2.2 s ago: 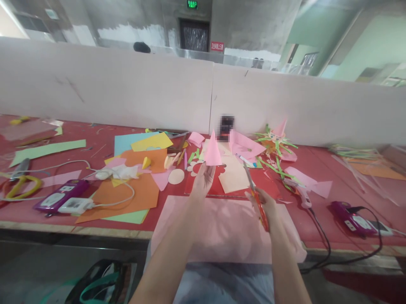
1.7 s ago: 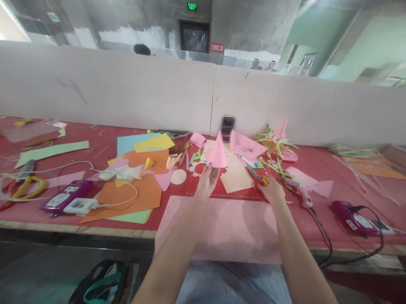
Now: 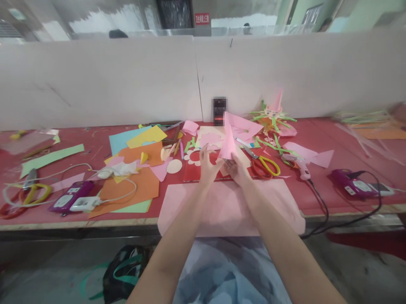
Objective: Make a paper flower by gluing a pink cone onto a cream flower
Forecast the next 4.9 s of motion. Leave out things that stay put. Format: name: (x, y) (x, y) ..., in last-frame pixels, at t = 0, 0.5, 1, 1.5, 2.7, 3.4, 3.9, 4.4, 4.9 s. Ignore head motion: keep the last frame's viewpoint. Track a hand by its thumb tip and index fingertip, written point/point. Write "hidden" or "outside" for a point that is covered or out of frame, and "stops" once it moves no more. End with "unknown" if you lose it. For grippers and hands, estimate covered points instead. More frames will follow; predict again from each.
left hand: (225, 161)/(218, 154) (223, 161)/(225, 158) stops

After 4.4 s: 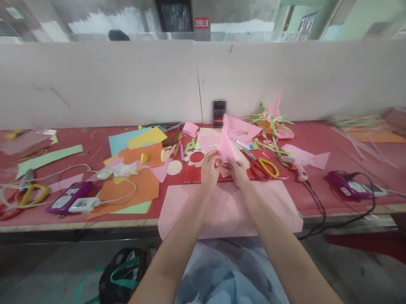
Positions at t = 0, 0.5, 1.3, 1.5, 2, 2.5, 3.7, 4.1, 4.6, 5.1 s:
left hand: (222, 162)/(222, 161) (222, 162)/(223, 160) (222, 162)/(225, 160) (222, 162)/(224, 160) (222, 162)/(223, 161) (221, 160)/(221, 161) (223, 160)/(220, 152) stops

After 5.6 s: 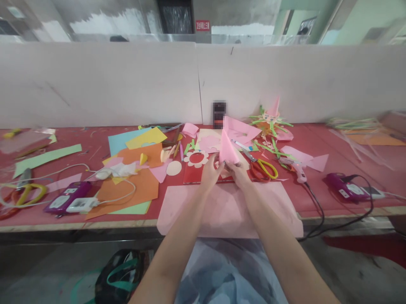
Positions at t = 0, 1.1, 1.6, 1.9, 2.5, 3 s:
left hand: (224, 162)/(221, 153) (223, 161)/(222, 154) (222, 160)/(222, 154) (223, 160)/(221, 152) (222, 160)/(222, 161) (222, 159)/(217, 154)

